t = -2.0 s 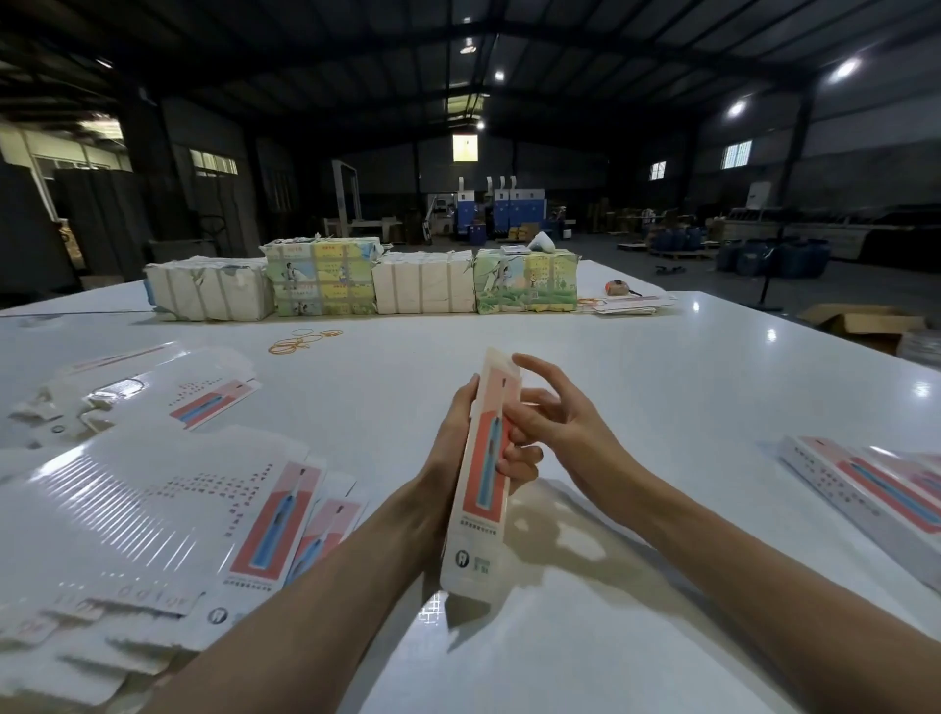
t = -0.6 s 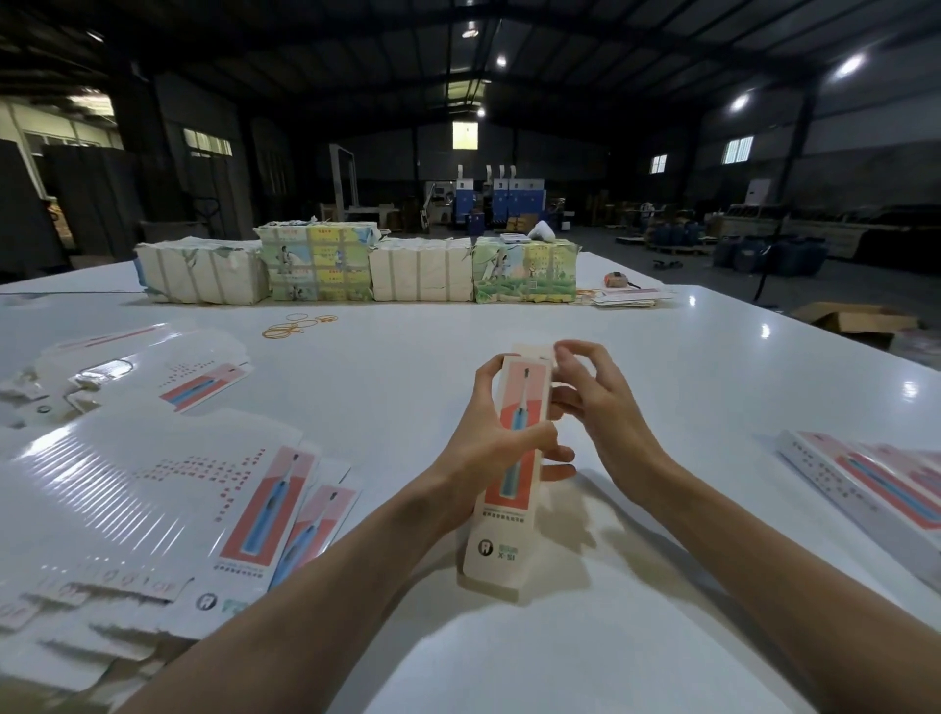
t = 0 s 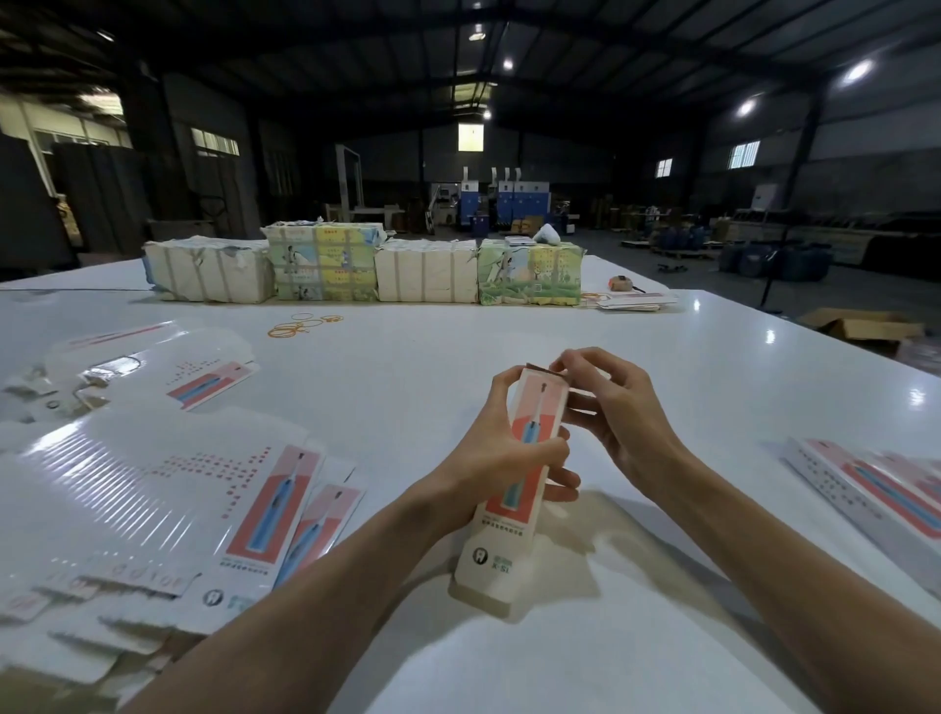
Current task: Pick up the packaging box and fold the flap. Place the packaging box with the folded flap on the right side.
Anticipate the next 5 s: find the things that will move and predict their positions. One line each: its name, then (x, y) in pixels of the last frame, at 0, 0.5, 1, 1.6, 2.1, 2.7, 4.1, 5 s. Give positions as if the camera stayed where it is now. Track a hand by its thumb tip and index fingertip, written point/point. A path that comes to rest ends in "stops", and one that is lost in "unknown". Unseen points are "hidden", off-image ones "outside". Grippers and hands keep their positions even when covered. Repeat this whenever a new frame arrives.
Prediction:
white and pink toothbrush box: (515, 478) (517, 483) (504, 475) (529, 464) (570, 395) (858, 507) (861, 490) (861, 490)
white and pink toothbrush box: (265, 515) (265, 515) (265, 515) (265, 515) (265, 515) (265, 515) (264, 521) (538, 472)
left hand: (573, 455)/(538, 370) (577, 463)/(544, 359) (555, 445)/(523, 365) (542, 393)/(508, 363) (542, 394)/(531, 367) (556, 466)/(580, 479) (319, 519)/(245, 473) (575, 422)/(563, 441)
right hand: (569, 358)/(553, 373) (570, 369)/(556, 372) (542, 381)/(533, 369) (540, 387)/(539, 359) (566, 420)/(572, 379) (833, 489)/(832, 446) (567, 433)/(554, 443) (568, 393)/(556, 378)

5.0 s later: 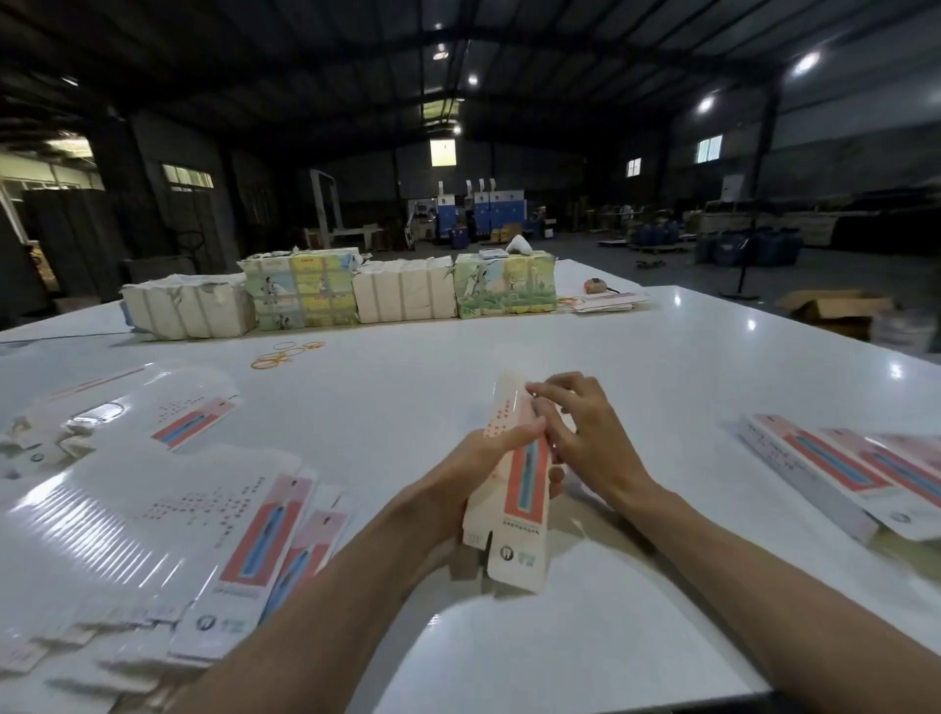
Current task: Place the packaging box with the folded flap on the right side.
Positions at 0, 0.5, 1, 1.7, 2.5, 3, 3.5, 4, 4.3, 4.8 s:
white and pink toothbrush box: (515, 478) (504, 472) (506, 480) (496, 458) (517, 458) (504, 478) (512, 489) (511, 489) (513, 493) (505, 493)
left hand: (545, 428)/(539, 446) (483, 392)/(536, 427) (502, 397)/(554, 450) (500, 388)/(529, 435) (564, 439)/(502, 356) (555, 452)/(502, 382) (563, 463)/(524, 394) (565, 465)/(524, 390) (568, 475)/(528, 390) (561, 472)/(527, 382)
right hand: (539, 400)/(528, 386) (519, 400)/(519, 377) (536, 383)/(533, 392) (540, 374)/(538, 361) (527, 380)/(530, 347) (551, 372)/(534, 375) (562, 387)/(533, 380) (546, 382)/(530, 386) (558, 382)/(541, 386) (548, 391)/(530, 391)

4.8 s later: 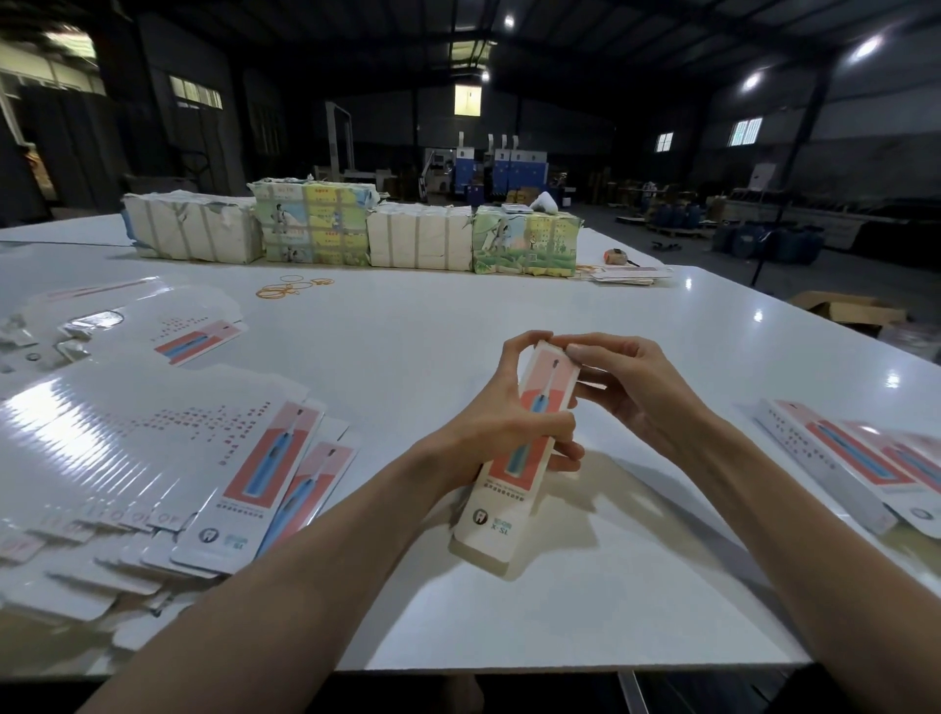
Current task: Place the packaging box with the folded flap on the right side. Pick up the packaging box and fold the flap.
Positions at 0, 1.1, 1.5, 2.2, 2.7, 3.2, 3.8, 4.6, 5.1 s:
white and pink toothbrush box: (520, 446) (536, 453) (541, 457) (553, 430) (744, 427) (848, 464) stops
white and pink toothbrush box: (260, 464) (260, 464) (260, 464) (260, 464) (260, 464) (260, 464) (260, 464) (255, 469) (472, 377)
left hand: (579, 432)/(554, 336) (536, 359)/(530, 354) (534, 361)/(528, 365) (543, 373)/(506, 352) (555, 384)/(555, 373) (552, 405)/(563, 397) (478, 374)/(473, 379) (310, 451)/(256, 416) (504, 332)/(502, 347)
right hand: (574, 349)/(555, 347) (556, 360)/(543, 362) (558, 360)/(545, 368) (537, 363)/(541, 362) (707, 432)/(708, 396) (765, 426)/(776, 400) (540, 412)/(551, 425) (544, 414)/(550, 423) (557, 390)/(550, 397)

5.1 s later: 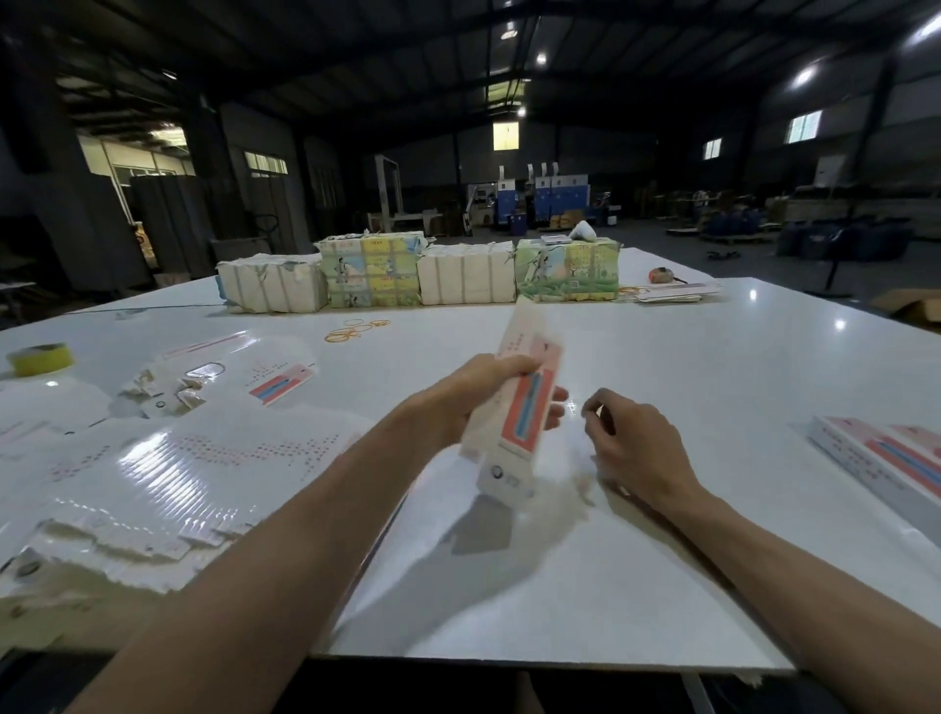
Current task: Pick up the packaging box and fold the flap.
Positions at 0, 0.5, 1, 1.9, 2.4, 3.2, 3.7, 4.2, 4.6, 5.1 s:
white and pink toothbrush box: (515, 405) (558, 462) (560, 469) (557, 457) (555, 454) (564, 449) (553, 469) (559, 475) stops
left hand: (541, 362)/(541, 375) (538, 381)/(579, 418) (544, 382)/(588, 427) (559, 375)/(611, 428) (569, 381)/(601, 435) (591, 386)/(557, 353) (599, 434)/(555, 380) (612, 450)/(575, 387) (621, 452)/(582, 379) (621, 461)/(583, 363)
right hand: (597, 413)/(590, 420) (587, 390)/(576, 372) (577, 395)/(568, 385) (596, 368)/(594, 379) (602, 362)/(588, 373) (580, 372)/(585, 344) (572, 387)/(566, 389) (604, 382)/(590, 375) (610, 363)/(596, 375) (608, 378)/(594, 378)

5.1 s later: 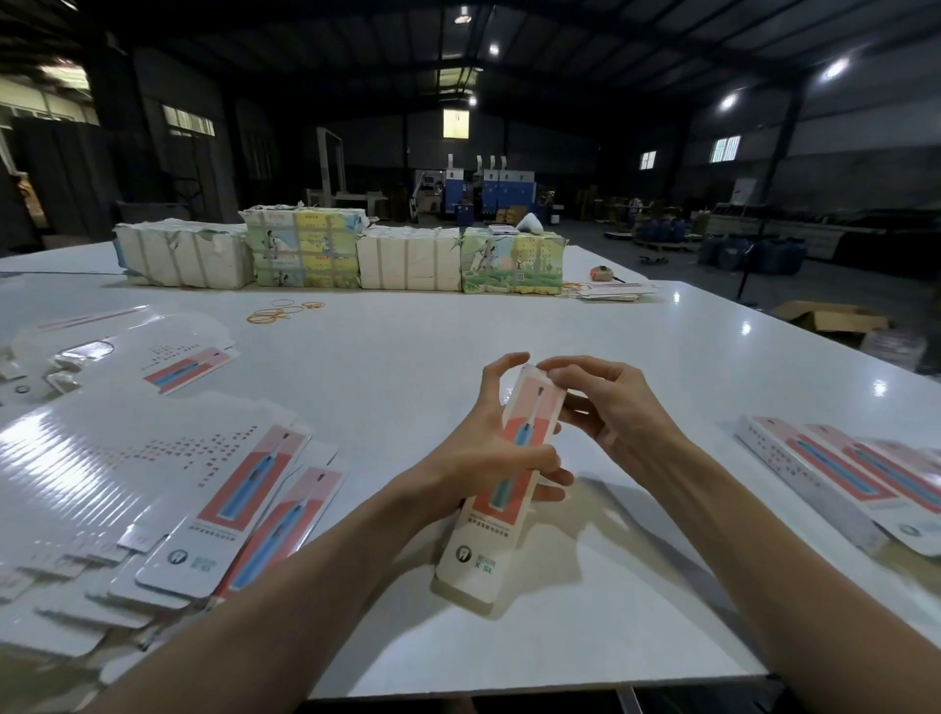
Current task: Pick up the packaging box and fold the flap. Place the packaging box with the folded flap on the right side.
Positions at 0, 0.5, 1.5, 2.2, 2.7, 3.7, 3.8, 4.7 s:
white and pink toothbrush box: (504, 480) (494, 476) (512, 431) (811, 467) (827, 478) (813, 454) stops
white and pink toothbrush box: (237, 490) (237, 490) (237, 490) (237, 490) (237, 490) (257, 495) (251, 497) (489, 457)
left hand: (566, 460)/(531, 356) (557, 449)/(520, 363) (489, 362)/(482, 357) (534, 449)/(562, 444) (543, 455)/(564, 457) (325, 465)/(258, 431) (326, 463)/(251, 426) (470, 358)/(513, 404)
right hand: (555, 373)/(542, 373) (537, 375)/(527, 374) (488, 413)/(502, 381) (784, 453)/(783, 403) (792, 473)/(807, 431) (542, 413)/(547, 426) (541, 413)/(544, 426) (522, 377)/(509, 356)

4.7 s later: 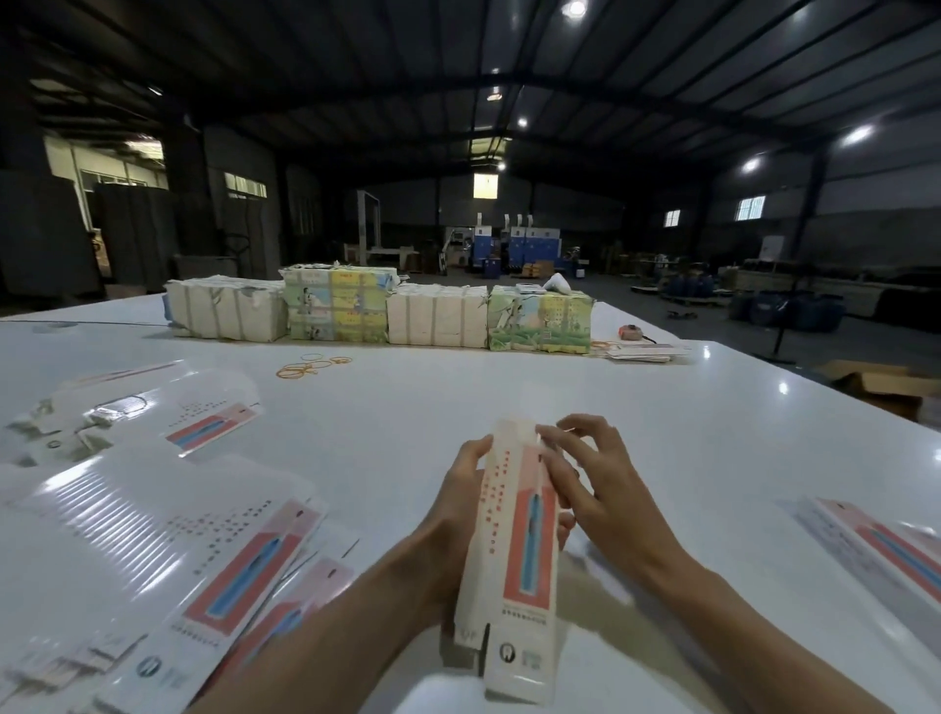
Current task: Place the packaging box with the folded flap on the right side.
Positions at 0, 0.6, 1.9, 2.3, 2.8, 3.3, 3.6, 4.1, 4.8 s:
white and pink toothbrush box: (516, 552) (519, 563) (524, 537) (532, 534) (529, 533) (525, 560) (525, 561) (523, 567) (515, 559)
left hand: (496, 433)/(542, 486) (512, 440)/(559, 490) (501, 419)/(544, 443) (506, 422)/(502, 402) (586, 494)/(523, 399) (588, 521)/(548, 437) (590, 528)/(554, 441) (591, 536)/(551, 430) (574, 526)/(537, 430)
right hand: (553, 456)/(538, 430) (539, 455)/(534, 453) (548, 444)/(554, 410) (545, 440)/(556, 406) (541, 451)/(549, 405) (580, 429)/(567, 420) (580, 441)/(566, 430) (575, 434)/(565, 437) (556, 450)/(545, 436)

